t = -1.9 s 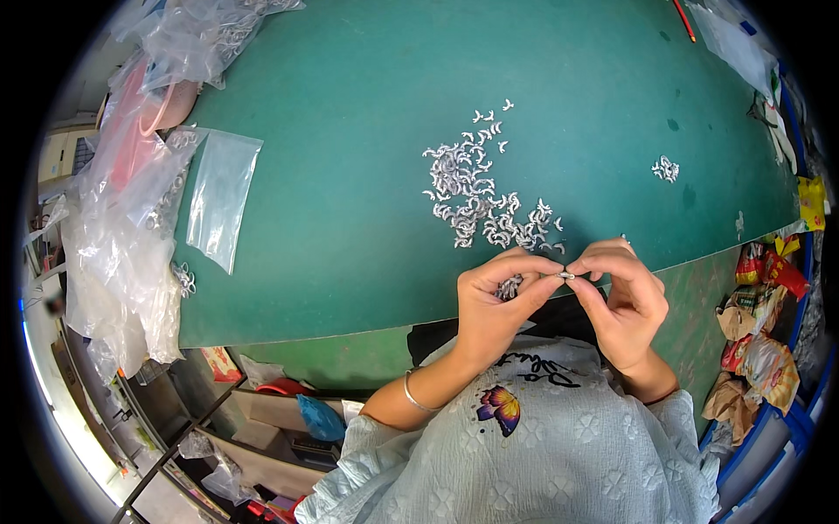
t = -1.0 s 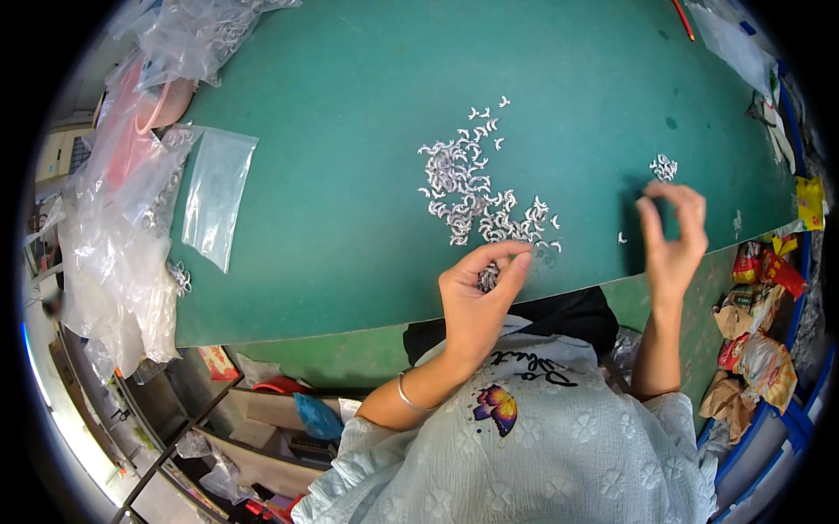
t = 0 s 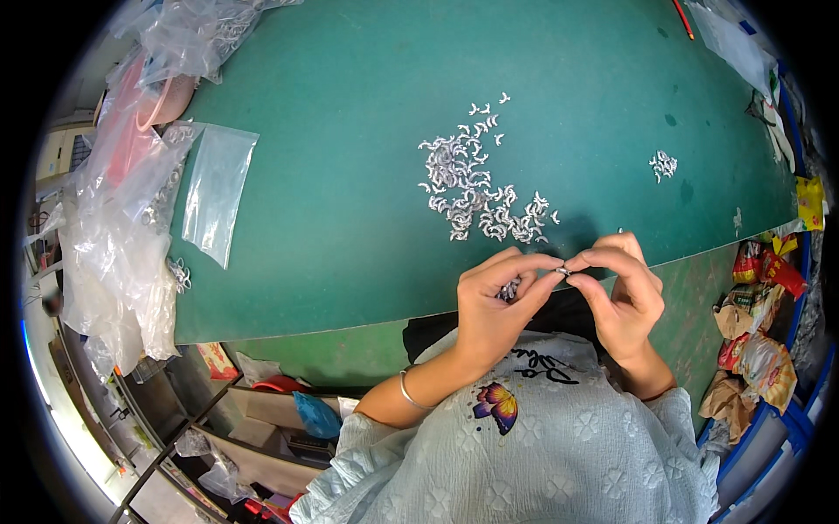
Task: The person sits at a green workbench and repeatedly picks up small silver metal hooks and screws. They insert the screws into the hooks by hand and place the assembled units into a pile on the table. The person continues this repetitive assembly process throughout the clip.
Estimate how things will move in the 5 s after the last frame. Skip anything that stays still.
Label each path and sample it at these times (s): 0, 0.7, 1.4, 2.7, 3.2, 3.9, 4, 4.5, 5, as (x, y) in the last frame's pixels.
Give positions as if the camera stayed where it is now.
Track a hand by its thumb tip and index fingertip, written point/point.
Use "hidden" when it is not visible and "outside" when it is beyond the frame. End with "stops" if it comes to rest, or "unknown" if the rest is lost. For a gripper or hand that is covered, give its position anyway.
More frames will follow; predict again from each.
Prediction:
handful of small silver hooks: (509, 288) (514, 293) (492, 280) (501, 288) (489, 279) (491, 277) (489, 276) (498, 290) (505, 304)
small silver hook: (554, 217) (554, 217) (554, 217) (557, 265) (659, 172) hidden hidden hidden hidden
small silver hook: hidden hidden hidden hidden hidden (558, 212) (552, 234) (550, 268) (510, 273)
left hand: (554, 278)/(556, 259) (560, 288)/(564, 274) (530, 265)/(534, 254) (545, 272)/(548, 258) (524, 263)/(528, 251) (528, 264)/(533, 253) (531, 264)/(533, 246) (542, 275)/(544, 263) (522, 275)/(532, 278)
right hand: (569, 278)/(583, 254) (578, 290)/(594, 279) (572, 232)/(580, 213) (566, 267)/(573, 249) (660, 181)/(668, 169) (567, 222)/(564, 210) (562, 235)/(561, 222) (556, 267)/(560, 255) (562, 235)/(567, 209)

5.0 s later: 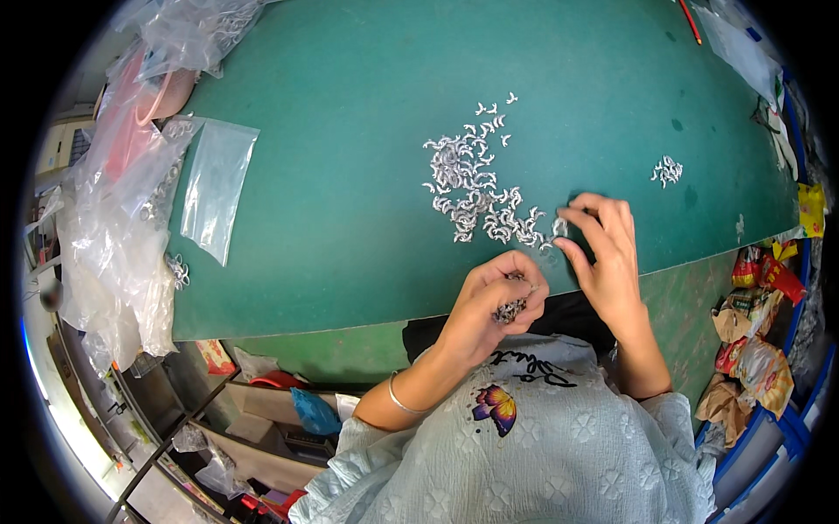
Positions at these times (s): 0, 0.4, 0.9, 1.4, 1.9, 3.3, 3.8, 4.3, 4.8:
handful of small silver hooks: (509, 308) (486, 305) (458, 302) (442, 299) (466, 280) (491, 302) (491, 292) (491, 282) (491, 279)
large pile of silver hooks: (478, 189) (478, 189) (478, 182) (497, 204) (507, 207) stops
small silver hook: hidden hidden hidden hidden (525, 246) (499, 279) hidden hidden hidden
small silver hook: hidden hidden hidden hidden hidden hidden hidden (562, 211) (545, 258)
left hand: (525, 279)/(536, 282) (501, 260)/(526, 275) (463, 252)/(489, 249) (443, 249)/(470, 240) (509, 270)/(507, 240) (510, 284)/(519, 285) (518, 268)/(540, 268) (528, 268)/(535, 255) (534, 267)/(535, 253)
right hand: (566, 238)/(572, 213) (526, 247)/(516, 211) (472, 211)/(457, 173) (534, 217)/(531, 198) (536, 245)/(534, 226) (553, 213)/(550, 197) (547, 219)/(543, 205) (567, 214)/(570, 209) (549, 265)/(552, 253)

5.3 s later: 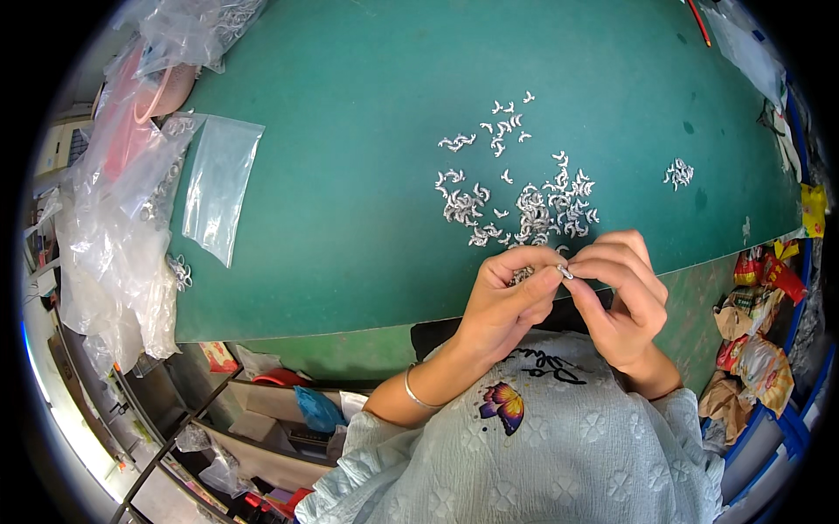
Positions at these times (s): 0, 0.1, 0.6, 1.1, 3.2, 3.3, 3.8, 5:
handful of small silver hooks: (520, 276) (519, 278) (519, 272) (507, 273) (501, 290) (501, 293) (490, 288) (459, 269)
small silver hook: hidden hidden hidden (567, 206) (553, 275) (555, 278) hidden hidden
left hand: (551, 273)/(561, 260) (553, 277)/(562, 263) (543, 272)/(541, 277) (538, 263)/(549, 258) (544, 282)/(546, 270) (545, 284)/(548, 272) (532, 273)/(535, 258) (498, 249)/(496, 241)
right hand: (568, 277)/(578, 265) (571, 277)/(579, 266) (566, 266)/(573, 253) (575, 214)/(579, 204) (563, 281)/(563, 261) (562, 287)/(564, 269) (600, 230)/(607, 224) (523, 253)/(523, 234)

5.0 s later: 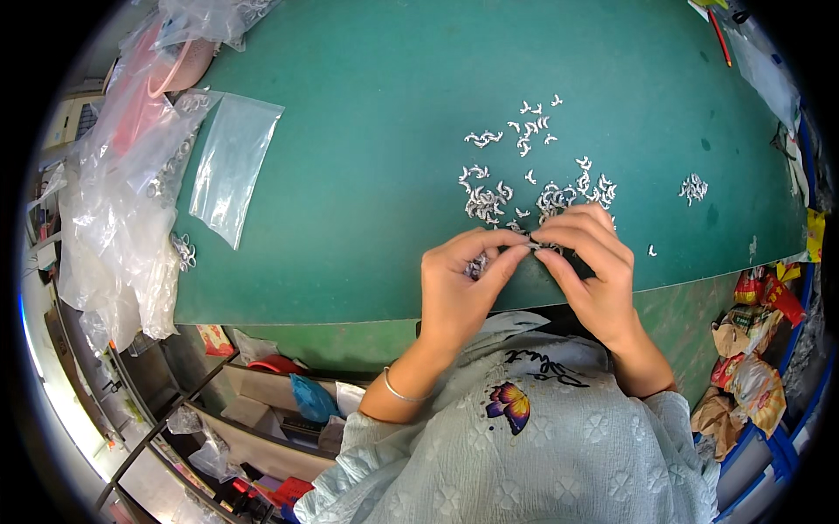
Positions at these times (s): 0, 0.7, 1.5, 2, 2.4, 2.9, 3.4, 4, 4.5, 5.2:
handful of small silver hooks: (477, 266) (502, 300) (484, 280) (513, 296) (500, 289) (503, 285) (505, 296) (505, 304) (505, 313) hidden
large pile of silver hooks: (543, 203) (543, 203) (543, 203) (543, 203) (543, 203) (543, 203) (543, 203) (535, 211) (523, 212) (523, 212)
small silver hook: (532, 245) (561, 278) (703, 187) hidden hidden hidden hidden hidden hidden hidden
small silver hook: hidden hidden hidden hidden (566, 243) (562, 270) (563, 277) hidden hidden hidden
left hand: (517, 249)/(516, 240) (548, 284)/(552, 266) (519, 266)/(521, 255) (542, 283)/(544, 271) (542, 275)/(542, 257) (549, 274)/(551, 261) (551, 281)/(552, 270) (515, 281)/(514, 294) (521, 264)/(548, 277) (520, 267)/(540, 276)
right hand: (542, 254)/(544, 236) (570, 281)/(572, 267) (711, 191)/(713, 188) (550, 223)/(555, 213) (571, 246)/(570, 238) (569, 279)/(564, 261) (567, 284)/(571, 271) (558, 243)/(555, 220) (607, 206)/(614, 185) (579, 208)/(580, 202)

